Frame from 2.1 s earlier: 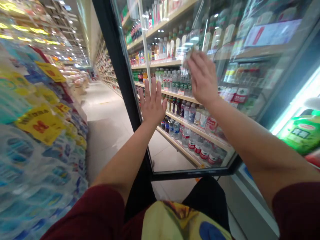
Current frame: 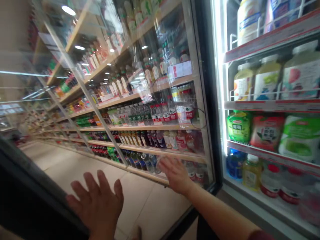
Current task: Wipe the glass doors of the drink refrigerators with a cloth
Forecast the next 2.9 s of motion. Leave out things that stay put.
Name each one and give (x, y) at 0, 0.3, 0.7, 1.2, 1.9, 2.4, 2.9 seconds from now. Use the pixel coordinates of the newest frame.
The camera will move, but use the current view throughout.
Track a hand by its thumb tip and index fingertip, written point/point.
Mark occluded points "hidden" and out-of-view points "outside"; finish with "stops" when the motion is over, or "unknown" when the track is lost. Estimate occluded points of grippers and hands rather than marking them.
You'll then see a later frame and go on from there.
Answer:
small pale wiping cloth: (161, 162) (140, 166) (129, 190) (120, 207) (183, 133) (149, 124) (121, 128)
black-framed glass refrigerator door: (127, 113) (123, 116) (121, 118) (119, 121) (128, 120) (134, 133) (138, 144)
left hand: (120, 180)/(98, 172) (118, 180)/(98, 173) (108, 188)/(96, 175) (102, 194)/(81, 184) (112, 188)/(84, 183) (115, 162)/(85, 150) (111, 155)/(104, 163)
right hand: (169, 170)/(158, 163) (152, 173)/(136, 167) (141, 196)/(129, 195) (135, 214)/(122, 212) (180, 151)/(179, 139) (155, 143)/(144, 132) (135, 135)/(127, 126)

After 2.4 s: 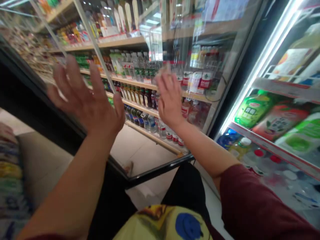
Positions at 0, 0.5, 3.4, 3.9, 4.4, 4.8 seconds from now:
small pale wiping cloth: (164, 71) (133, 61) hidden outside outside outside
black-framed glass refrigerator door: (145, 77) (147, 91) (147, 78) (147, 63) (145, 50) (145, 45)
left hand: (120, 100)/(87, 74) (118, 90)/(108, 98) (129, 85)/(112, 48) (128, 80)/(114, 53) (129, 79)/(118, 54) (128, 80)/(118, 56)
right hand: (165, 97)/(156, 79) (148, 75)/(139, 63) unknown

